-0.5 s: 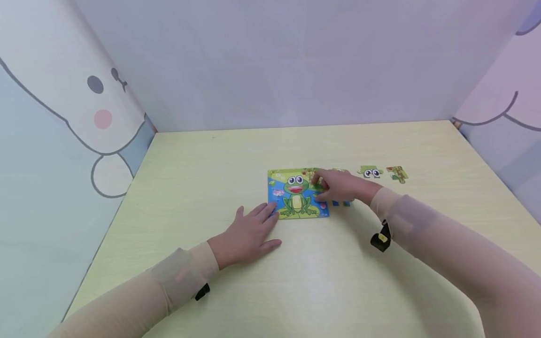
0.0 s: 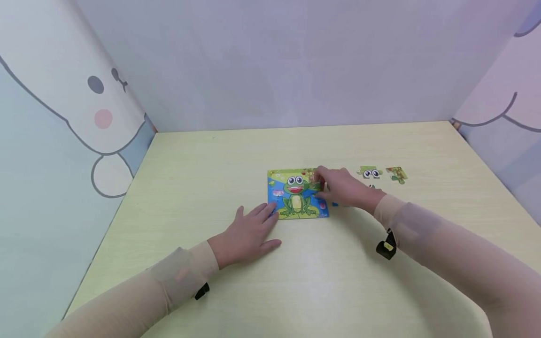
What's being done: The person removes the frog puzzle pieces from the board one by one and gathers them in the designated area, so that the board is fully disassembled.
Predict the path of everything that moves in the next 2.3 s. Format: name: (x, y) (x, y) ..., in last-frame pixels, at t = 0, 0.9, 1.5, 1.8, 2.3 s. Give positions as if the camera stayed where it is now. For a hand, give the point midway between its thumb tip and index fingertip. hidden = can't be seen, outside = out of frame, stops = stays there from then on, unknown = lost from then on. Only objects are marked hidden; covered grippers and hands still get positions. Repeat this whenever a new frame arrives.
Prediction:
left hand: (280, 231) (280, 231) (304, 235) (315, 237) unknown

